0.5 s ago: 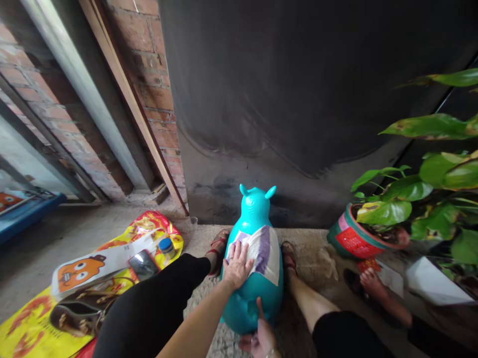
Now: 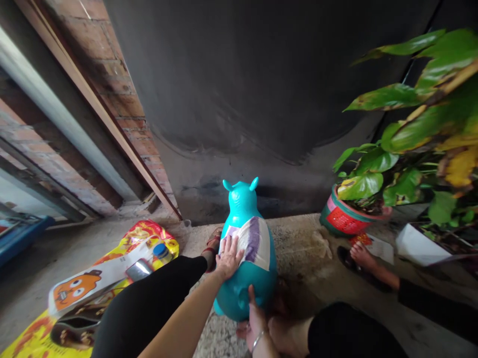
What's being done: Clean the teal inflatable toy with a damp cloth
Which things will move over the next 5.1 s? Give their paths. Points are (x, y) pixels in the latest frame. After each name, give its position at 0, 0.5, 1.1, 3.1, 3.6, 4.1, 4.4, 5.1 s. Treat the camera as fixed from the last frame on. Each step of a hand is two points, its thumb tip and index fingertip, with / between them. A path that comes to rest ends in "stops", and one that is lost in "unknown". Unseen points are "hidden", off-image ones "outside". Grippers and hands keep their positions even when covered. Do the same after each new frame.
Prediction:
white and purple striped cloth: (250, 244) (248, 241) (245, 235) (241, 245) (235, 234) (237, 255) (234, 250) (238, 254)
teal inflatable animal toy: (246, 254) (245, 254) (245, 242) (246, 235) (246, 237) (246, 238) (247, 236) (243, 240)
left hand: (241, 249)/(236, 237) (241, 250)/(235, 237) (238, 241)/(231, 229) (233, 253)/(230, 242) (227, 239)/(228, 236) (227, 265)/(227, 257) (222, 267)/(222, 258) (235, 275)/(228, 264)

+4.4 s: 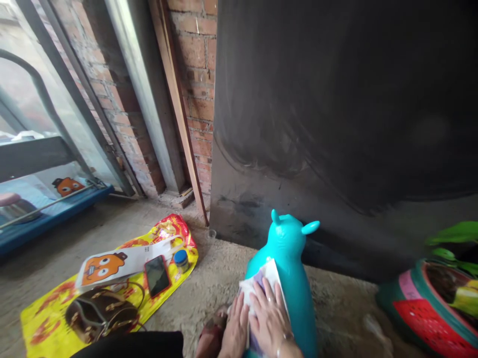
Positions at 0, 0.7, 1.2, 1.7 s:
white and purple striped cloth: (261, 298) (265, 307) (273, 299) (275, 318)
left hand: (241, 313)/(242, 297) (253, 334)/(247, 309) (264, 309)/(260, 286) (266, 334)/(267, 303)
right hand: (251, 317)/(245, 298) (265, 330)/(262, 310) (276, 290)/(288, 276) (284, 319)/(299, 307)

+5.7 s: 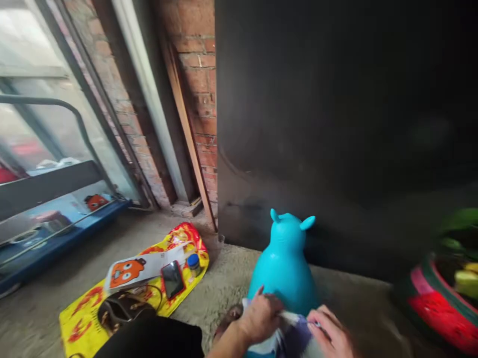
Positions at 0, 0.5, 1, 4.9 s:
white and purple striped cloth: (285, 333) (292, 342) (288, 316) (274, 301)
left hand: (283, 322)/(287, 321) (272, 317)/(277, 318) (266, 280)/(271, 279) (262, 301)/(260, 290)
right hand: (312, 327)/(310, 331) (323, 321)/(315, 311) (325, 284)/(320, 282) (277, 305)/(286, 287)

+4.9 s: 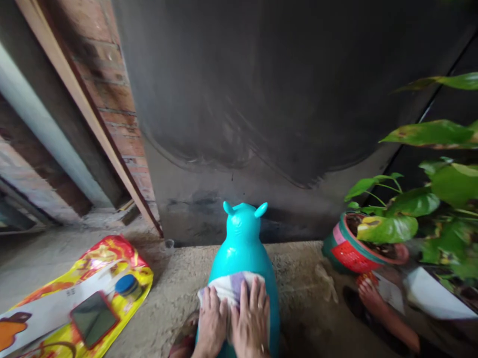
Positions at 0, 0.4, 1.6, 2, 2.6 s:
white and purple striped cloth: (232, 298) (235, 283) (244, 302) (253, 271) (261, 329)
left hand: (220, 303)/(219, 291) (223, 303)/(221, 289) (228, 319)/(223, 294) unknown
right hand: (235, 302)/(244, 280) (235, 298)/(249, 272) (244, 291)/(265, 282) (263, 242)/(261, 239) (249, 325)/(266, 306)

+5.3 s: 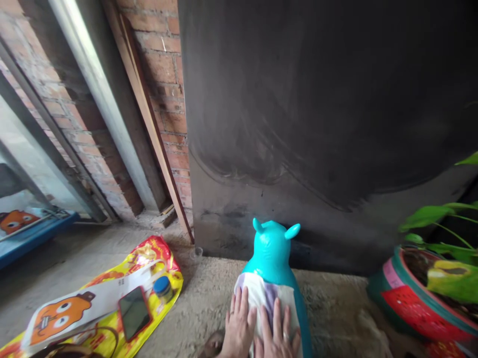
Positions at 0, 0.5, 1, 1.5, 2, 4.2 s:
white and purple striped cloth: (264, 306) (264, 295) (259, 318) (257, 353) (262, 312) (274, 308)
teal inflatable animal toy: (269, 292) (270, 300) (272, 302) (269, 313) (268, 313) (271, 326)
left hand: (250, 310)/(244, 291) (245, 295)/(243, 284) (235, 325)/(234, 311) outside/(234, 341) (245, 331)/(242, 310) (268, 320)/(268, 295)
right hand: (258, 328)/(262, 307) (249, 317)/(255, 288) outside/(248, 317) outside (267, 311)/(275, 288) unknown

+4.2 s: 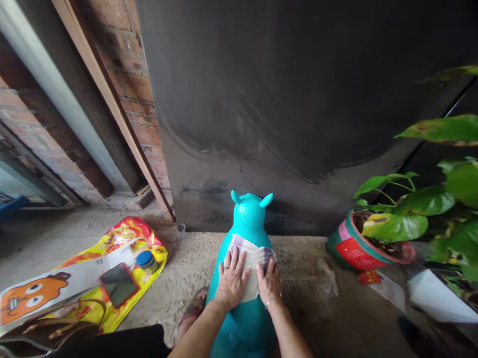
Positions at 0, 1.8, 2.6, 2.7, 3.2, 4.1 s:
white and purple striped cloth: (250, 264) (243, 282) (242, 297) (239, 298) (250, 317) (252, 290)
left hand: (245, 273)/(245, 255) (229, 284)/(225, 269) (222, 299)/(219, 275) (221, 293)/(223, 267) (229, 294)/(234, 294) (216, 259)/(219, 261)

